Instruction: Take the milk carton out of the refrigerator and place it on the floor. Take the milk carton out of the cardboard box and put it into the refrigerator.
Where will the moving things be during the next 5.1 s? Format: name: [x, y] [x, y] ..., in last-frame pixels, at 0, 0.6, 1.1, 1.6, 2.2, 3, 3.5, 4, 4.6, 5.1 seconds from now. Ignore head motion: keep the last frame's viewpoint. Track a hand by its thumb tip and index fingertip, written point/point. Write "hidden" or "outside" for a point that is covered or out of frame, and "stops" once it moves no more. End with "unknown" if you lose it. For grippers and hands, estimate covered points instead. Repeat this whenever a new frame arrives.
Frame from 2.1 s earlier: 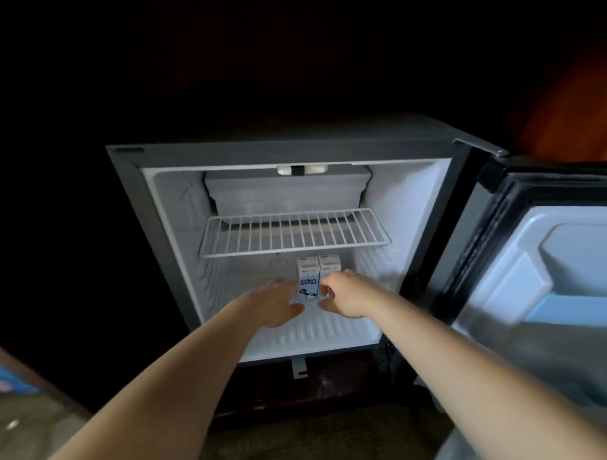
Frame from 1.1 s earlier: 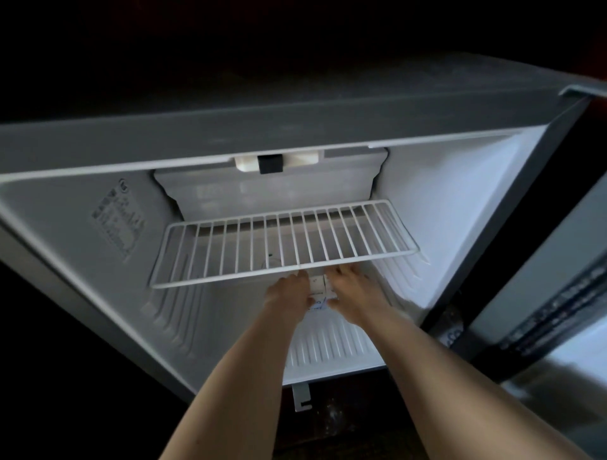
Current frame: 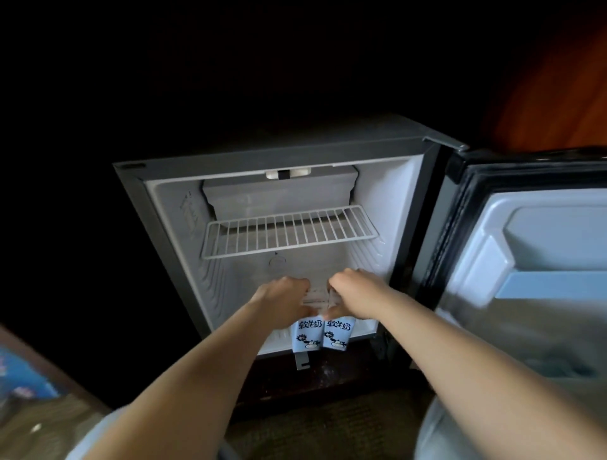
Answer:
blue and white milk carton: [309, 324] [413, 336] outside outside outside outside outside outside hidden hidden
blue and white milk carton: [339, 324] [526, 372] outside outside outside outside outside outside hidden hidden
left hand: [316, 306]/[306, 293] [435, 322]/[408, 287] outside outside outside outside outside outside [438, 373]/[413, 317] outside/[35, 418]
right hand: [319, 317]/[338, 300] [425, 337]/[436, 287] outside outside outside outside outside outside [463, 378]/[428, 323] outside/[43, 411]

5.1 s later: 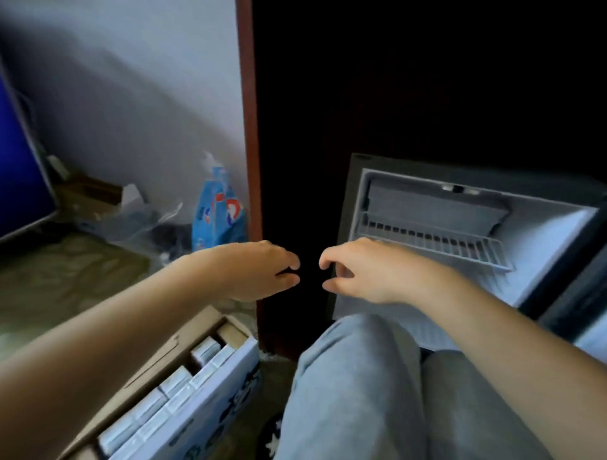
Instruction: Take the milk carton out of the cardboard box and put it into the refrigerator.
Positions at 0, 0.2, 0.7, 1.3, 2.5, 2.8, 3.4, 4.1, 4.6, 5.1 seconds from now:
blue and white milk carton: [175, 381] [175, 381] [175, 381] [179, 377] [173, 349] [205, 324] [368, 229] [417, 213] [401, 211] [396, 210]
blue and white milk carton: [206, 351] [206, 351] [206, 351] [198, 352] [207, 324] [239, 301] [417, 231] [439, 218] [425, 214] [419, 217]
left hand: [301, 275]/[303, 266] [235, 302]/[236, 294] [168, 385]/[167, 370] [181, 387]/[169, 387] [169, 344]/[157, 337] [198, 317]/[196, 297] [365, 225]/[363, 199] [411, 214]/[414, 194] [401, 214]/[394, 180] [390, 227]/[384, 197]
right hand: [318, 279]/[313, 263] [254, 302]/[256, 288] [198, 363]/[200, 357] [197, 358]/[200, 340] [203, 309]/[218, 297] [234, 291]/[246, 268] [426, 234]/[437, 208] [428, 228]/[446, 212] [412, 205]/[427, 189] [409, 225]/[422, 210]

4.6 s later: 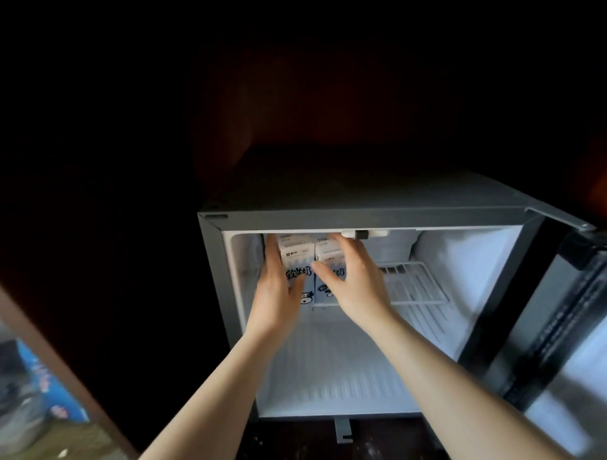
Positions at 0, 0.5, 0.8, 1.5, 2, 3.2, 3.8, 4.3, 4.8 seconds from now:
blue and white milk carton: [299, 270] [296, 264] [298, 258] stops
blue and white milk carton: [330, 268] [327, 263] [328, 257] stops
left hand: [301, 272]/[281, 228] [296, 286]/[279, 247] [295, 276]/[293, 258] [299, 265]/[291, 261] [311, 306]/[316, 313] outside outside outside outside
right hand: [311, 260]/[326, 231] [318, 276]/[330, 251] [321, 269]/[330, 251] [320, 264]/[337, 256] [330, 292]/[338, 300] outside outside outside outside

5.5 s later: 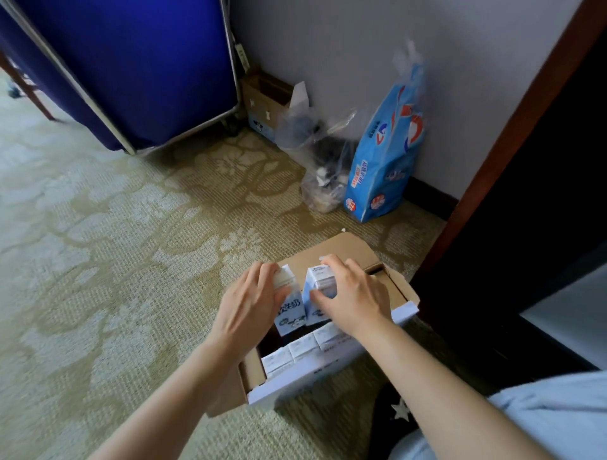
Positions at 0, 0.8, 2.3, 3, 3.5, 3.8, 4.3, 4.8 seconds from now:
blue and white milk carton: [287, 301] outside outside outside outside outside outside outside
blue and white milk carton: [320, 292] outside outside outside outside outside outside outside
left hand: [287, 284]/[275, 271] outside outside outside outside outside outside outside
right hand: [309, 284]/[320, 259] outside outside outside outside outside outside outside

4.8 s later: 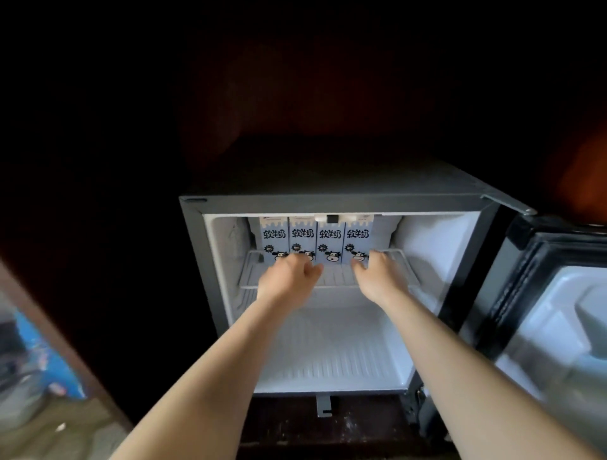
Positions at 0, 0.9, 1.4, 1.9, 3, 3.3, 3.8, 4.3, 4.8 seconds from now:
blue and white milk carton: hidden outside outside outside outside outside [156, 401] [349, 274] [381, 244]
left hand: [318, 262]/[308, 278] outside outside outside outside outside [136, 394]/[137, 339] [341, 261]/[335, 234] [349, 248]/[366, 247]
right hand: [355, 258]/[364, 267] outside outside outside outside outside [132, 457]/[170, 390] [330, 303]/[345, 267] [356, 258]/[375, 243]

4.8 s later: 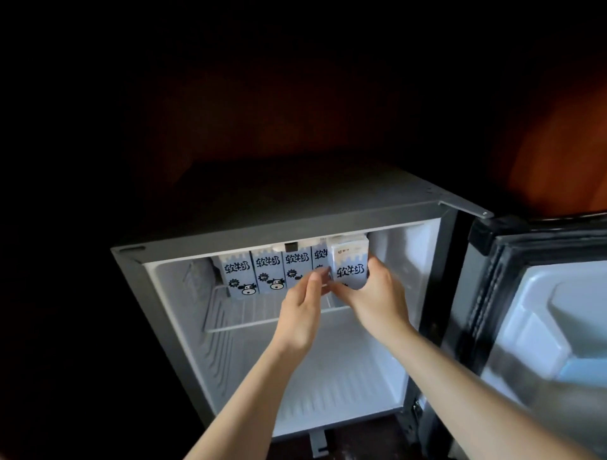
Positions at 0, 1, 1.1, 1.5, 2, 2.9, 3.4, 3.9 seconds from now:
left hand: [316, 273]/[334, 268] [347, 276]/[344, 260] [347, 280]/[342, 261] [344, 279]/[344, 264] [320, 301]/[329, 299] outside outside outside
right hand: [325, 281]/[344, 262] [355, 270]/[355, 257] [355, 268]/[354, 256] [352, 267]/[351, 259] [358, 276]/[363, 282] outside outside outside

